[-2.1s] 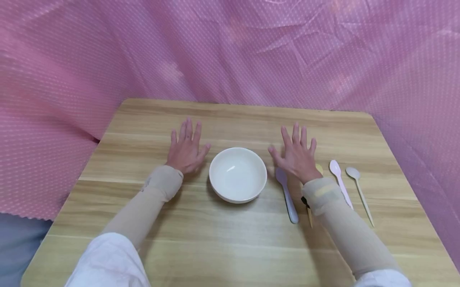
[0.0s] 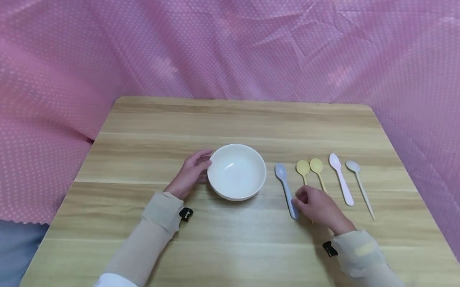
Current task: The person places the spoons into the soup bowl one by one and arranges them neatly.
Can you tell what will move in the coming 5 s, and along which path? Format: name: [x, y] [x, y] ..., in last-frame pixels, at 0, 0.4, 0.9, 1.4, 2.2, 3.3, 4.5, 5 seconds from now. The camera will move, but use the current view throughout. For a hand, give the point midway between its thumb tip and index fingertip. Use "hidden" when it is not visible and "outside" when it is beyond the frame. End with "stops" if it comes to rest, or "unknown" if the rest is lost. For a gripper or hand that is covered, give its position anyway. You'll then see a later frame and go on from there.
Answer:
blue-gray plastic spoon: [286, 189] [286, 189] [284, 188] [285, 180] [290, 172] [297, 164] [267, 171] [257, 171]
right hand: [291, 198] [288, 200] [286, 199] [290, 190] [297, 174] [309, 160] [277, 166] [266, 165]

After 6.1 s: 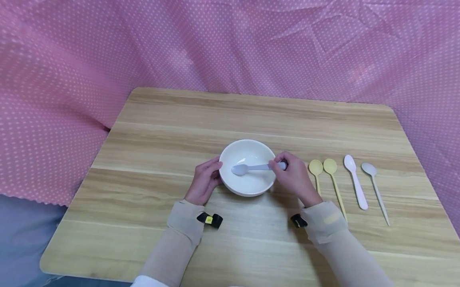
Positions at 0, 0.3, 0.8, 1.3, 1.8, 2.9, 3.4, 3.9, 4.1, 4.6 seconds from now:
yellow plastic spoon: [318, 188] [318, 188] [318, 188] [318, 188] [318, 188] [318, 188] [318, 187] [322, 183] [325, 182] [329, 178]
right hand: [269, 163] [269, 163] [276, 164] [306, 179] [319, 197] [319, 203] [319, 201] [325, 195] [328, 192] [334, 184]

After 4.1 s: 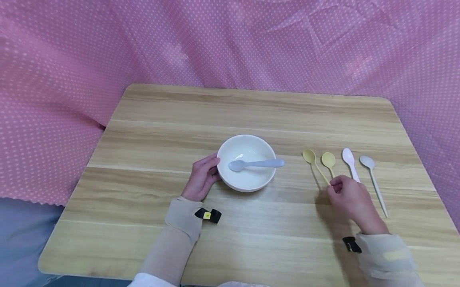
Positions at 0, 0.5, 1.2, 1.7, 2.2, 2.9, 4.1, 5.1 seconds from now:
yellow plastic spoon: [323, 176] [327, 172] [330, 169] [327, 167] [327, 164] [313, 159] [278, 165] [260, 169]
right hand: [326, 187] [333, 179] [338, 171] [337, 168] [338, 166] [325, 162] [288, 166] [270, 171]

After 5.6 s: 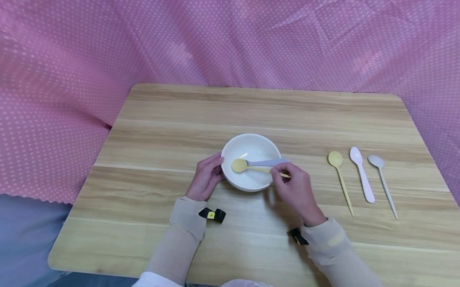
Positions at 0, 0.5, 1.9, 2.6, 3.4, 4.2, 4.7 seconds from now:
right hand: [269, 171] [270, 173] [311, 181] [337, 183] [359, 187] [364, 190] [364, 190]

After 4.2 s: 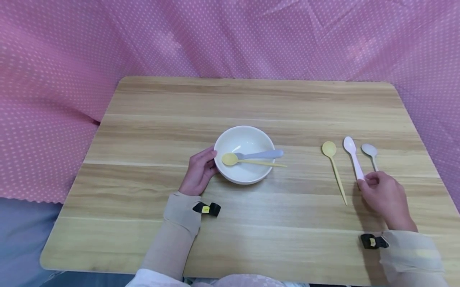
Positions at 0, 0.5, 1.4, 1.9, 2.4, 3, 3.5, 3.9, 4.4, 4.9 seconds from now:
pale pink plastic spoon: [356, 163] [355, 162] [354, 162] [355, 163] [358, 160] [362, 156] [367, 153] [369, 153] stops
right hand: [357, 180] [357, 181] [355, 183] [357, 181] [362, 175] [370, 167] [380, 160] [385, 157] [393, 155] [398, 152]

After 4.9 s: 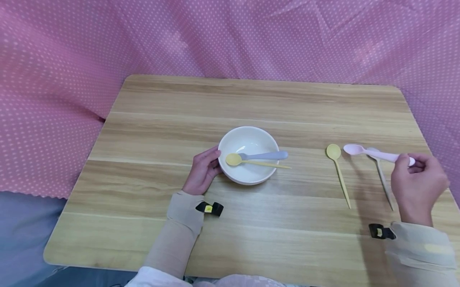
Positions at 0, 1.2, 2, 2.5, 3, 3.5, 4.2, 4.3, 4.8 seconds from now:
pale pink plastic spoon: [379, 155] [354, 147] [331, 145] [319, 142] [305, 142] [284, 148] [266, 153] [265, 153] [260, 154]
right hand: [405, 156] [383, 147] [358, 144] [345, 140] [328, 138] [305, 142] [284, 147] [282, 148] [276, 152]

